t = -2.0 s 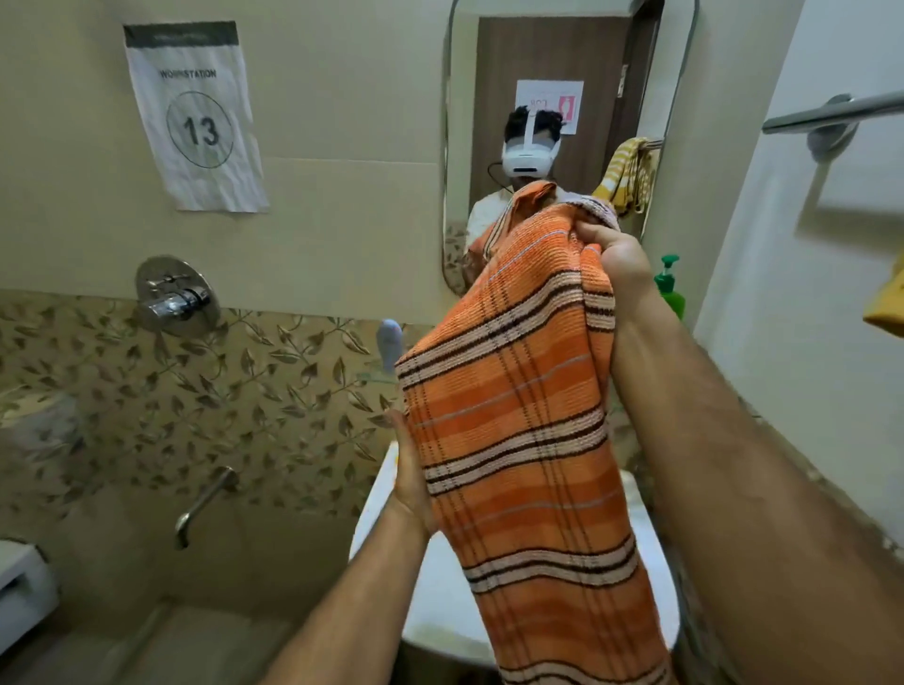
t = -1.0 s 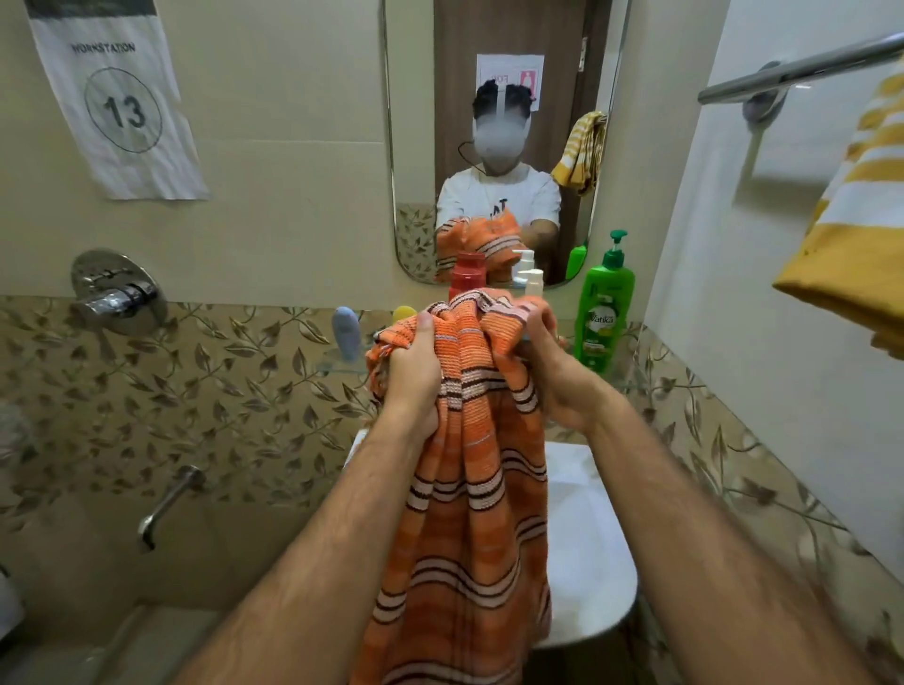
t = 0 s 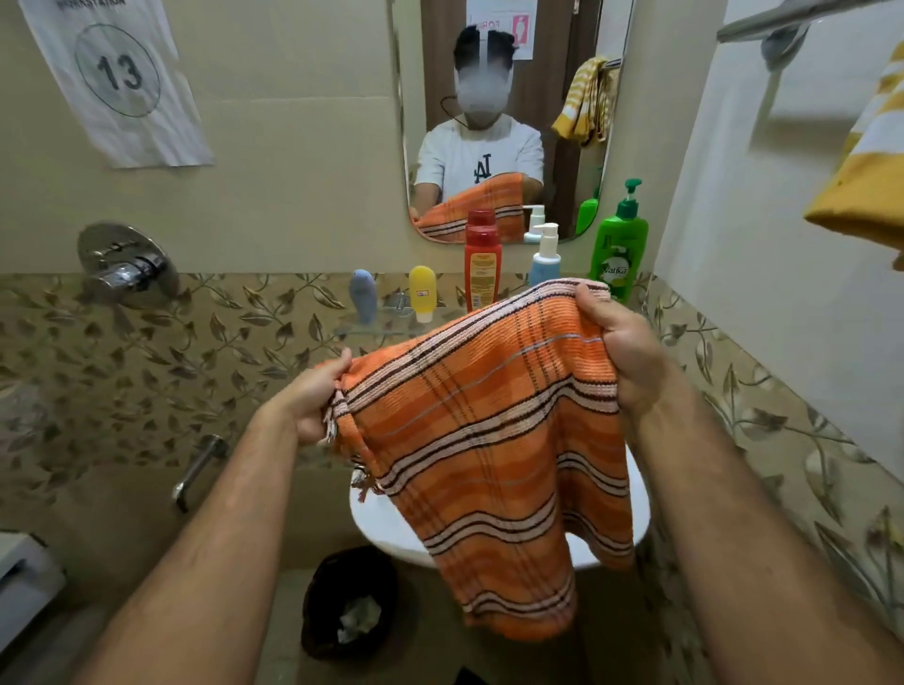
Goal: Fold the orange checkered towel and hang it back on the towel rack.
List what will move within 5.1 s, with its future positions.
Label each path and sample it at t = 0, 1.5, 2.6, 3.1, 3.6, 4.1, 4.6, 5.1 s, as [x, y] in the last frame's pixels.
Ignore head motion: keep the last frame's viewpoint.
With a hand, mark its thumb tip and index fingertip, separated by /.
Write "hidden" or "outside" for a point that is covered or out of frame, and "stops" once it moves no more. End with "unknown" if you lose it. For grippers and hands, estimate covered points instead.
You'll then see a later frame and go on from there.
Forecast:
orange checkered towel: [494, 431] [433, 446] [434, 426] [457, 435] [463, 443] [464, 437] [465, 454] [464, 462]
left hand: [355, 350]/[382, 372] [336, 347]/[334, 345] [347, 308]/[358, 294] [338, 331]/[334, 325] [336, 365]/[348, 314] [324, 339]/[345, 327] [339, 334]/[351, 337] [354, 343]/[373, 352]
right hand: [573, 290]/[536, 304] [572, 334]/[568, 347] [562, 347]/[554, 344] [569, 325]/[559, 299] [584, 364]/[586, 321] [612, 369]/[604, 364] [607, 342]/[595, 338] [596, 374]/[587, 390]

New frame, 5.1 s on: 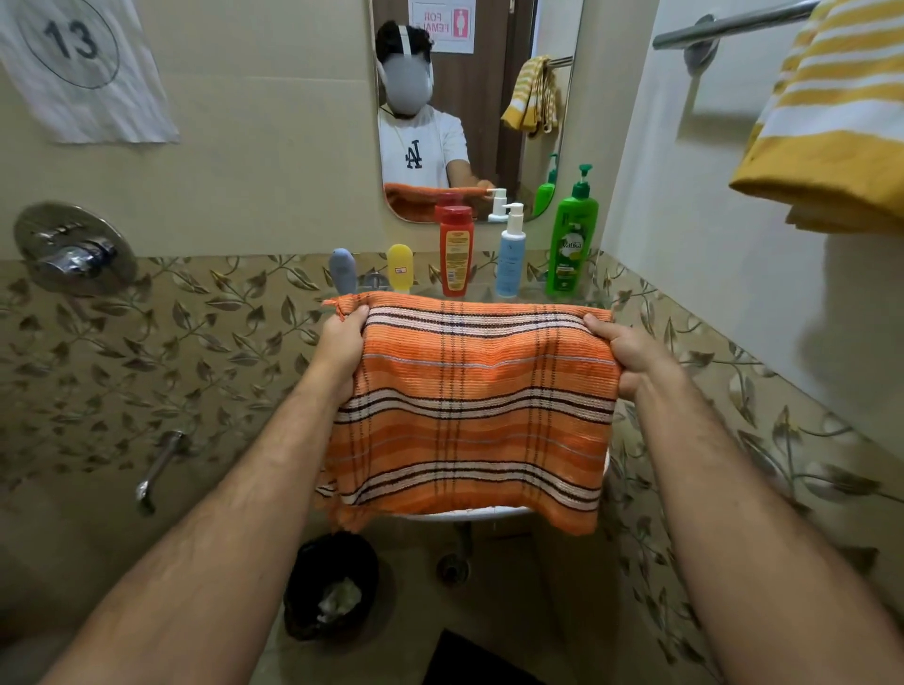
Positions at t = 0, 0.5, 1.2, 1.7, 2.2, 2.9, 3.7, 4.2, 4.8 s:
orange checkered towel: [470, 405] [482, 359] [457, 345] [469, 362] [494, 327] [488, 350] [492, 319] [480, 299] [467, 297]
left hand: [363, 307]/[380, 316] [418, 237]/[438, 250] [397, 187]/[424, 205] [353, 294]/[367, 301] [366, 364]/[448, 363] [389, 295]/[349, 282] [376, 267]/[353, 259] [361, 281]/[351, 253] [343, 293]/[330, 287]
right hand: [576, 323]/[568, 337] [591, 321]/[576, 327] [539, 381]/[503, 371] [566, 259]/[528, 269] [548, 231]/[512, 233] [586, 287]/[578, 292] [614, 254]/[610, 227] [608, 232]/[599, 216] [558, 203]/[561, 194]

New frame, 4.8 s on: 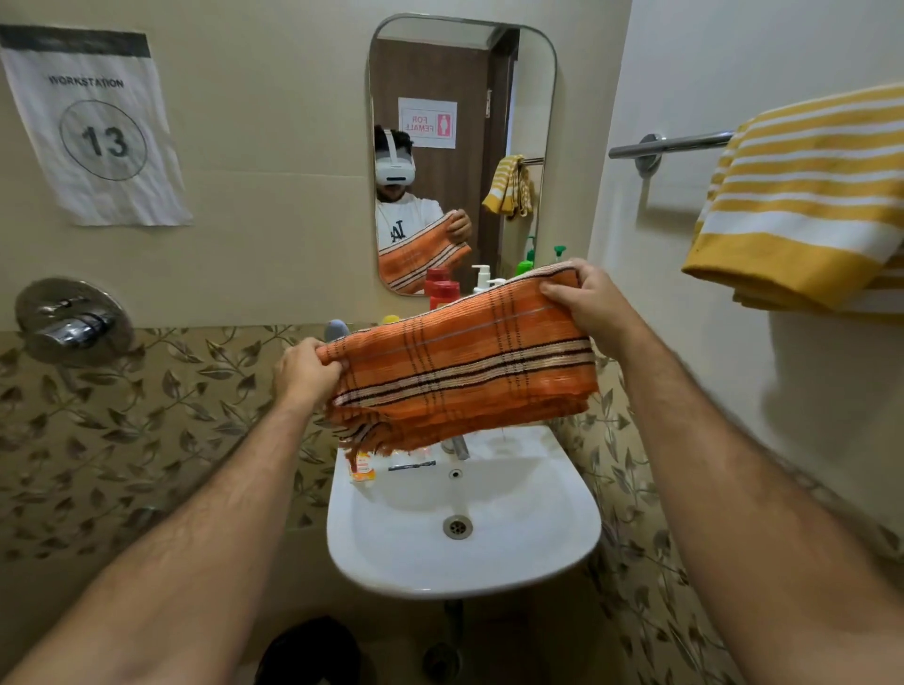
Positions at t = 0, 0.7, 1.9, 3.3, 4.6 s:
orange checkered towel: [459, 364] [461, 378] [456, 436] [575, 276] [680, 160]
left hand: [341, 361]/[329, 355] [507, 357]/[472, 302] [460, 312]/[472, 315] [556, 226]/[559, 224] [684, 104]/[665, 77]
right hand: [538, 283]/[541, 275] [504, 288]/[510, 279] [473, 304]/[464, 298] [609, 191]/[602, 191] [736, 81]/[780, 4]

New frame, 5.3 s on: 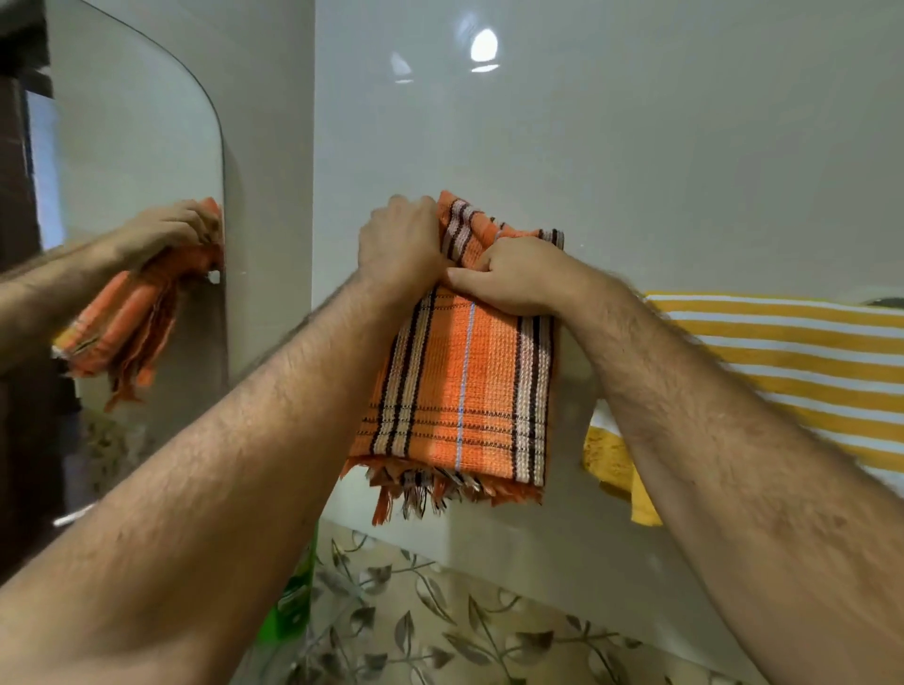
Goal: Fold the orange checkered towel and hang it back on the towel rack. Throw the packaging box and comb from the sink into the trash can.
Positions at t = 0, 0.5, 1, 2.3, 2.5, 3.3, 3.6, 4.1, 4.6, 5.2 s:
orange checkered towel: [459, 360] [461, 376] [468, 382] [455, 363] [455, 361] [491, 366] [491, 366] [491, 366] hidden hidden
left hand: [443, 249]/[425, 222] [484, 246]/[478, 273] [473, 256]/[450, 297] [421, 311]/[412, 329] [463, 368]/[394, 315] [420, 473]/[383, 417] outside/[297, 665] outside outside outside
right hand: [441, 269]/[486, 301] [444, 333]/[479, 340] [448, 326]/[477, 304] [455, 365]/[499, 336] [462, 387]/[490, 368] [456, 470]/[461, 403] [392, 673]/[379, 598] outside outside outside

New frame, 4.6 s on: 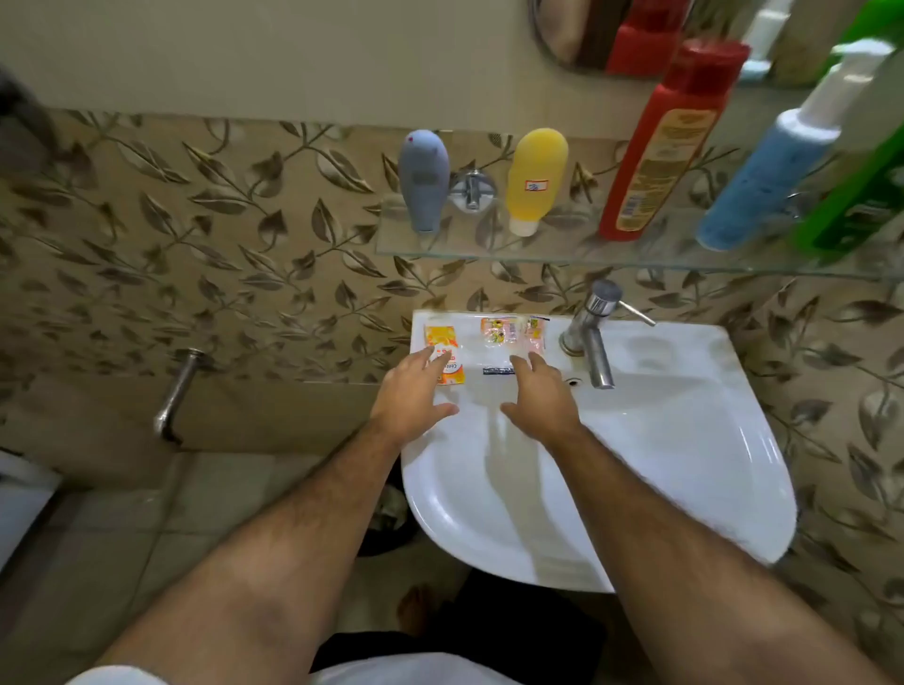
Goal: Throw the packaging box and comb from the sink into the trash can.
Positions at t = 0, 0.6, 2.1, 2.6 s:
small orange and white packaging box: [444, 353] [446, 357] [235, 416] [282, 472]
black comb with clear orange packet: [508, 343] [501, 341] [289, 401] [329, 465]
left hand: [456, 406]/[444, 350] [448, 391]/[453, 345] [222, 422]/[231, 414] [272, 474]/[280, 473]
right hand: [505, 406]/[516, 361] [513, 382]/[502, 335] [308, 398]/[299, 397] [345, 466]/[343, 465]

